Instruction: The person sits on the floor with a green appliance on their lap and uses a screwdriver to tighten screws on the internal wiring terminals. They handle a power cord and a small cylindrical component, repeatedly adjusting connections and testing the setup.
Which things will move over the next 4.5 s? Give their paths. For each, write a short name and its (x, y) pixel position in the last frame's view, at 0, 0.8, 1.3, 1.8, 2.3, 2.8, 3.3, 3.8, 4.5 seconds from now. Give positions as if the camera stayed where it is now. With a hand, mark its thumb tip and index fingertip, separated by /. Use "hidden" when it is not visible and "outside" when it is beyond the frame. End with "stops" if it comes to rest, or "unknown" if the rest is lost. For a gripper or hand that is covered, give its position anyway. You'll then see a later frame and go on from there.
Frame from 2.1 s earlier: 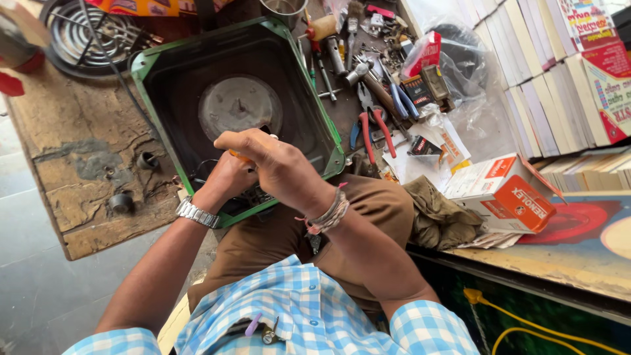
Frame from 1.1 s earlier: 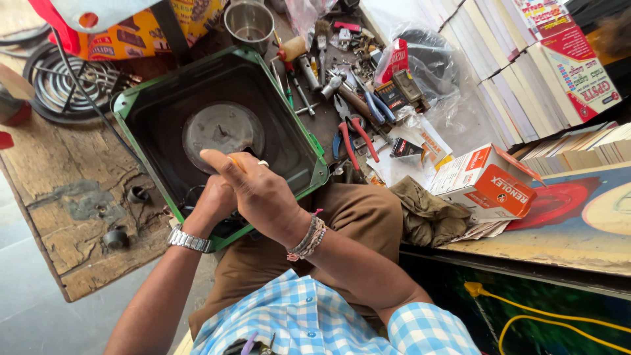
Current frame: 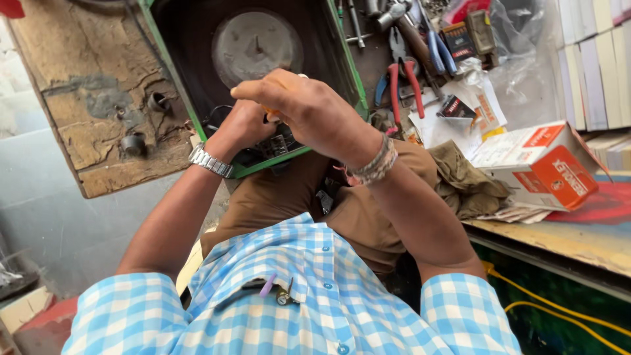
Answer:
orange-handled screwdriver: (271, 115) (266, 118) (268, 102) (420, 15) (393, 40) (399, 41) stops
black power cord with white plug: (143, 35) (143, 35) (143, 35) (143, 35) (143, 35) outside outside outside outside
left hand: (274, 122)/(280, 99) (277, 119)/(278, 108) (282, 118)/(283, 106) (285, 107)/(282, 103) (288, 108)/(285, 100) outside outside outside outside
right hand: (273, 108)/(234, 90) (272, 106)/(231, 87) (278, 94)/(241, 71) (424, 32)/(437, 20) (397, 56)/(393, 41) (385, 69)/(386, 56) (380, 65)/(380, 52) (324, 69)/(319, 58) (248, 83)/(241, 38)

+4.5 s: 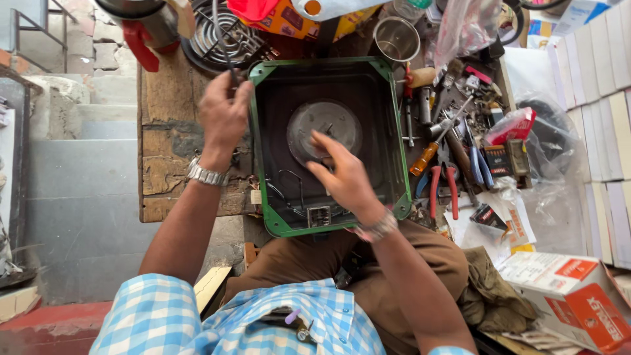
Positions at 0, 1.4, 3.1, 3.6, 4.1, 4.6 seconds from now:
black power cord with white plug: (231, 71) (221, 21) hidden hidden (535, 201) (492, 165)
left hand: (245, 78)/(238, 70) (147, 77)/(145, 80) unknown
right hand: (312, 165)/(317, 133) (403, 176)/(402, 168) (394, 161)/(391, 151) (389, 195)/(402, 186) outside/(602, 177) (630, 142)/(611, 118)

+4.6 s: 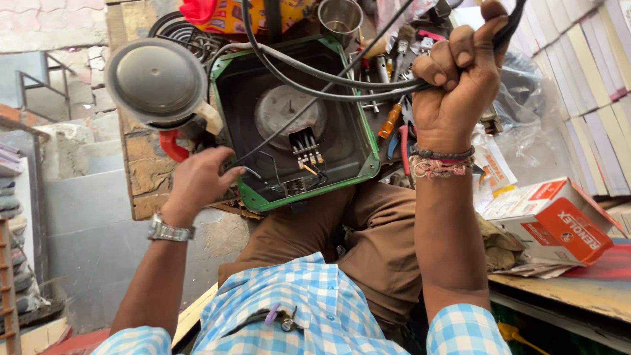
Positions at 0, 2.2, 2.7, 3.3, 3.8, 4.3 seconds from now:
black power cord with white plug: (414, 86) (394, 80) (372, 92) (355, 103) stops
left hand: (244, 171)/(232, 155) (473, 97)/(477, 71) (427, 169)/(437, 164) (408, 198)/(430, 186) (325, 256)/(341, 250) (330, 261)/(344, 254)
right hand: (507, 27)/(489, 11) (471, 176)/(445, 170) (448, 189)/(456, 184) (407, 304)/(422, 291) outside/(440, 346) (409, 332)/(409, 336)

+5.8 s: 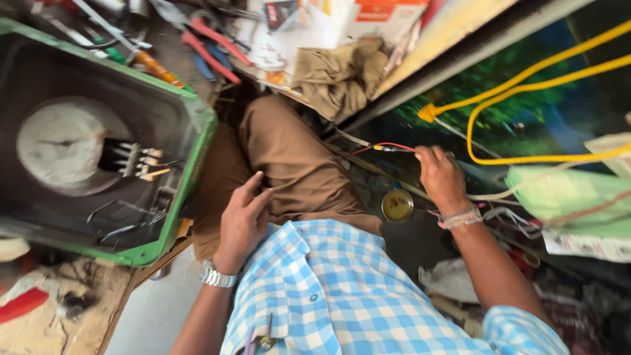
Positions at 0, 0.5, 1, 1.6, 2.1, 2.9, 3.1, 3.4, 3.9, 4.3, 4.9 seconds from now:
black test probe with taped lead: (380, 148) (381, 155) (384, 164) (280, 135) (251, 140) (251, 150) (242, 142) (236, 150) (245, 147) (259, 148) (219, 159)
black test probe with thin black lead: hidden hidden hidden (224, 91) (223, 112) (247, 132) (253, 136) (245, 145) (255, 139) (264, 136) (266, 111)
left hand: (265, 205)/(271, 191) (265, 213)/(274, 195) (307, 222)/(315, 213) (265, 114)/(285, 110) (243, 116)/(265, 109) (245, 130)/(253, 124) (242, 128)/(253, 122) (237, 134)/(247, 129) (250, 138)/(260, 130) (275, 151)/(277, 142) (240, 169)/(229, 152)
right hand: (419, 158)/(418, 155) (404, 201)/(406, 202) (435, 185)/(430, 188) (356, 260)/(350, 236) (351, 193)/(339, 177) outside outside outside outside outside (278, 136)/(270, 126)

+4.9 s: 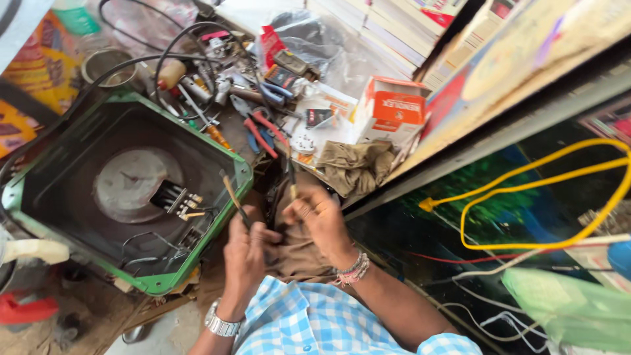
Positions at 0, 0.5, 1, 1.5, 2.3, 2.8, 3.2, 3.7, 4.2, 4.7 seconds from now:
black test probe with taped lead: (244, 215) (219, 199) (141, 249) (170, 238) (174, 229) (161, 226) (162, 226) (162, 227) (162, 228) (175, 231)
black test probe with thin black lead: (292, 182) (303, 164) (239, 169) (223, 190) (217, 194) (217, 195) (217, 193) (208, 204) (216, 194) (220, 196)
left hand: (259, 226)/(252, 211) (225, 235)/(228, 193) (154, 253)/(140, 232) (180, 237)/(172, 225) (185, 226)/(178, 215) (174, 223)/(166, 214) (173, 224)/(164, 216) (173, 225)/(165, 216) (172, 226)/(164, 217) (186, 228)/(178, 219)
right hand: (297, 203)/(292, 195) (298, 165)/(292, 145) (251, 174)/(242, 168) (223, 193)/(217, 186) (222, 199)/(216, 191) (223, 200)/(215, 191) (226, 199)/(214, 190) (218, 206)/(206, 200) (221, 199)/(217, 191) (224, 201)/(221, 192)

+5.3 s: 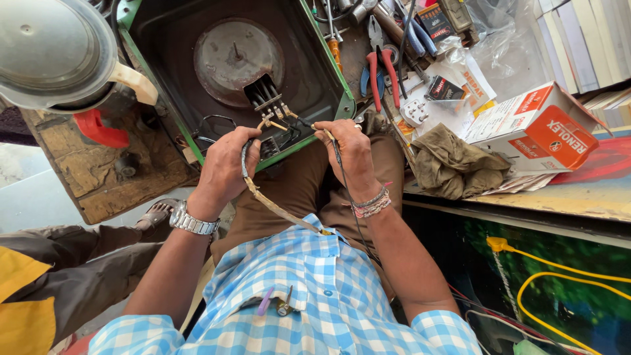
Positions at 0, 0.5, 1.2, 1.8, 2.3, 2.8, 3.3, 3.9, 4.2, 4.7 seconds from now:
black test probe with taped lead: (249, 141) (277, 157) (381, 157) (386, 164) (411, 163) (460, 176) (452, 170) stops
black test probe with thin black lead: (315, 126) (350, 121) (445, 149) (439, 148) (443, 165) (465, 156) (453, 152) (448, 150) (450, 151) (454, 152)
left hand: (260, 143)/(257, 133) (289, 160)/(295, 145) (394, 149)/(399, 131) (399, 156)/(406, 137) (407, 172)/(428, 149) (352, 197)/(356, 168) (281, 172)/(287, 178) (277, 177)/(289, 181) (266, 175)/(291, 163) (265, 175)/(280, 167)
right hand: (318, 133)/(319, 124) (358, 140)/(361, 134) (453, 152)/(449, 145) (448, 152)/(445, 146) (428, 182)/(437, 167) (443, 190)/(466, 176) (441, 186)/(461, 170) stops

